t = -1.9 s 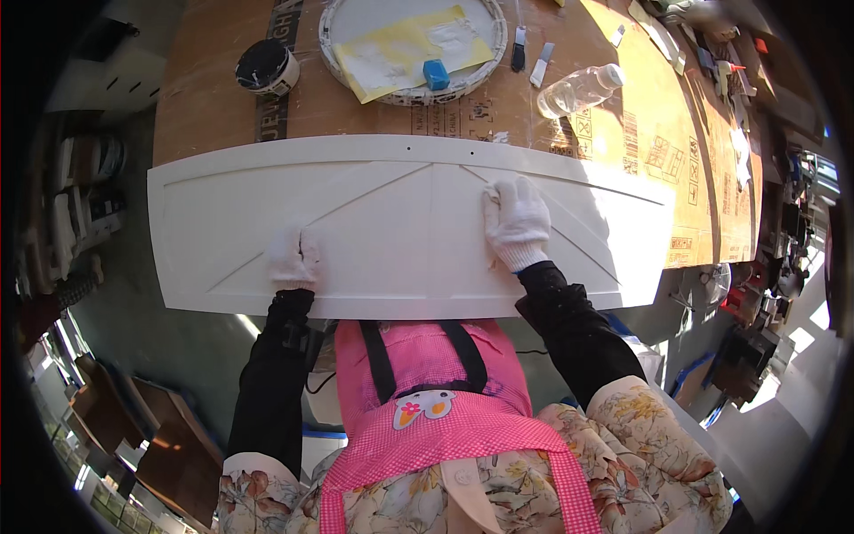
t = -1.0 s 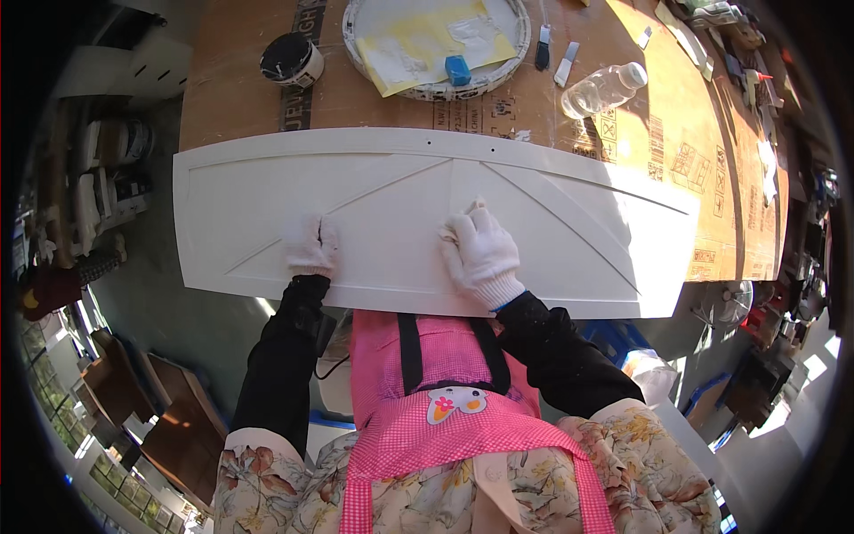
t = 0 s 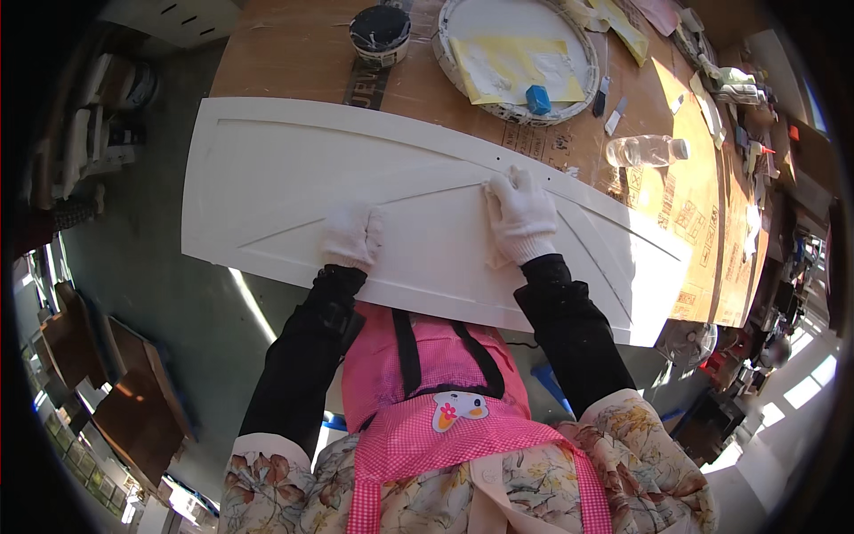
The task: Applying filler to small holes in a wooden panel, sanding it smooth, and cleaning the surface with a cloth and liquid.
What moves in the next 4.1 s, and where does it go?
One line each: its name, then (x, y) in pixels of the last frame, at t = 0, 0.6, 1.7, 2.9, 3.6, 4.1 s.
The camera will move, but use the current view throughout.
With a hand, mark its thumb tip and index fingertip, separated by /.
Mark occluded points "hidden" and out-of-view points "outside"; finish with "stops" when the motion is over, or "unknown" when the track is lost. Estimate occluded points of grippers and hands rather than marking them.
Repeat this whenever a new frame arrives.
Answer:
beige wiping cloth: (499, 234) (515, 221) (456, 200) (521, 165) (521, 176) (576, 254)
left hand: (378, 213)/(375, 215) (383, 215)/(374, 216) (383, 217)/(381, 218) (378, 219)/(370, 227) (372, 217)/(365, 228) (363, 217)/(356, 225)
right hand: (493, 193)/(493, 185) (514, 185)/(521, 180) (444, 152)/(452, 150) (485, 144)/(496, 143) (486, 178)/(496, 174) (586, 215)/(592, 217)

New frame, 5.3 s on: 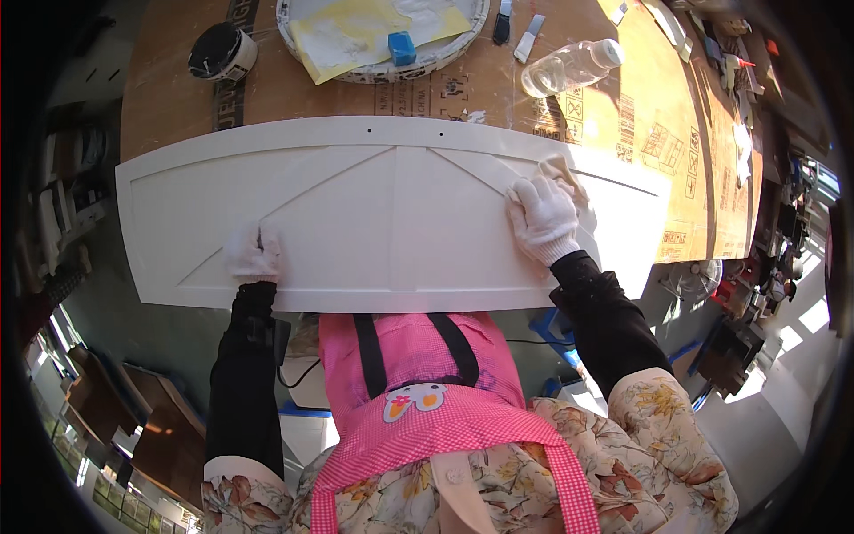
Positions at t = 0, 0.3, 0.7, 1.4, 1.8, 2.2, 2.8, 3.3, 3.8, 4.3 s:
beige wiping cloth: (560, 190) (492, 138) (499, 143) (445, 241) (482, 190) (556, 254) (470, 222) (439, 257) (443, 270) (438, 280)
left hand: (268, 223)/(262, 239) (269, 224)/(265, 239) (274, 228)/(271, 239) (275, 220)/(270, 231) (273, 218)/(270, 230) (274, 219)/(269, 231) (274, 218)/(270, 227) (279, 216)/(275, 222) (287, 215)/(283, 227) (284, 214)/(281, 228)
right hand: (514, 200)/(518, 192) (450, 178)/(453, 168) (443, 157)/(450, 152) (392, 289)/(396, 279) (416, 203)/(425, 193) (513, 228)/(521, 223) (479, 170)/(495, 154) (429, 241)/(436, 225) (391, 257)/(393, 247) (385, 260)/(385, 251)

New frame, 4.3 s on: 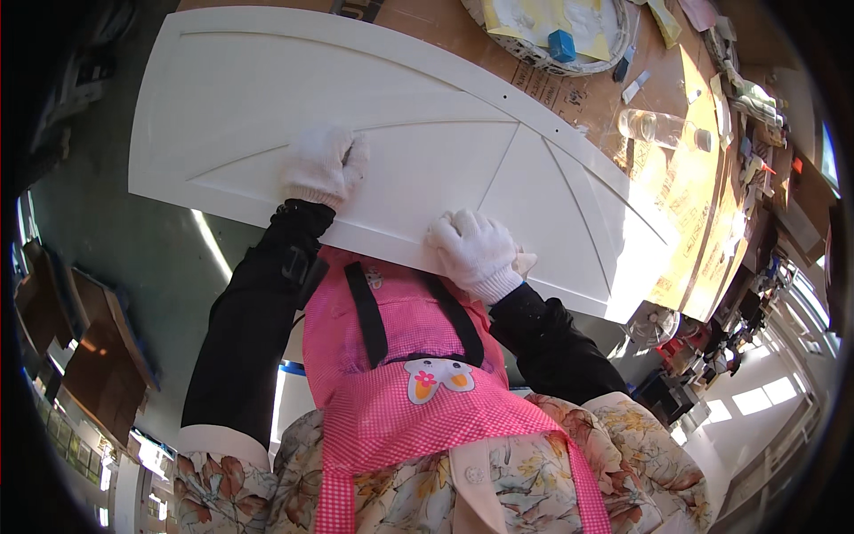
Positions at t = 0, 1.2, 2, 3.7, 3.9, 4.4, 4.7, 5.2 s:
beige wiping cloth: (504, 258) (503, 177) (389, 116) (223, 85) (304, 104) (312, 57) (475, 159) (497, 194)
left hand: (360, 138)/(348, 151) (360, 150)/(354, 157) (333, 159)/(334, 173) (233, 146)/(237, 151) (235, 148)/(241, 154) (222, 154)/(226, 151) (218, 159)/(221, 160) (191, 160)/(182, 149)
right hand: (454, 223)/(459, 214) (477, 107)/(485, 104) (323, 131)/(318, 122) (180, 112)/(180, 105) (268, 109)/(265, 104) (228, 49)/(236, 36) (479, 107)/(485, 107) (477, 130)/(485, 127)

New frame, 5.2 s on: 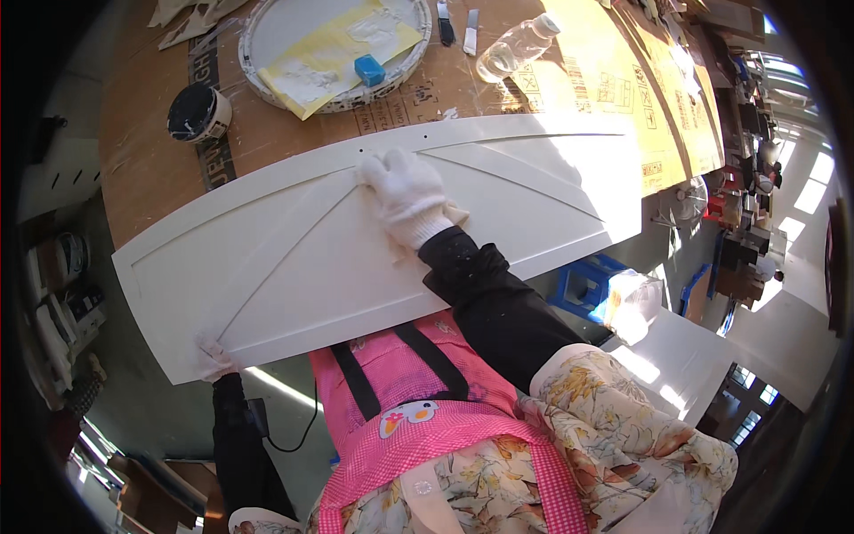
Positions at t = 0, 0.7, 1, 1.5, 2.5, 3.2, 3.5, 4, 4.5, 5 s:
white wooden panel: (424, 224) (424, 224) (424, 224) (424, 224) (424, 224) (424, 224) (393, 221) (398, 216) (399, 203) (357, 203)
beige wiping cloth: (424, 222) (536, 189) (580, 175) (629, 150) (555, 250) (498, 248) (569, 234) (571, 77) (558, 85) (558, 85)
left hand: (206, 334)/(195, 330) (187, 337)/(174, 333) (188, 333)/(175, 331) (217, 282)/(205, 286) (219, 265)/(205, 266) (236, 261)/(243, 266) (301, 303)/(317, 324) (334, 311)/(344, 305) (435, 292)/(409, 276) (392, 281)/(378, 270)
right hand: (371, 186)/(374, 179) (533, 152)/(535, 143) (587, 165)/(589, 160) (616, 140)/(621, 140) (521, 248)/(524, 240) (420, 261)/(424, 250) (562, 197)/(560, 196) (557, 103)/(565, 101) (386, 129)/(401, 115) (374, 164)/(396, 123)

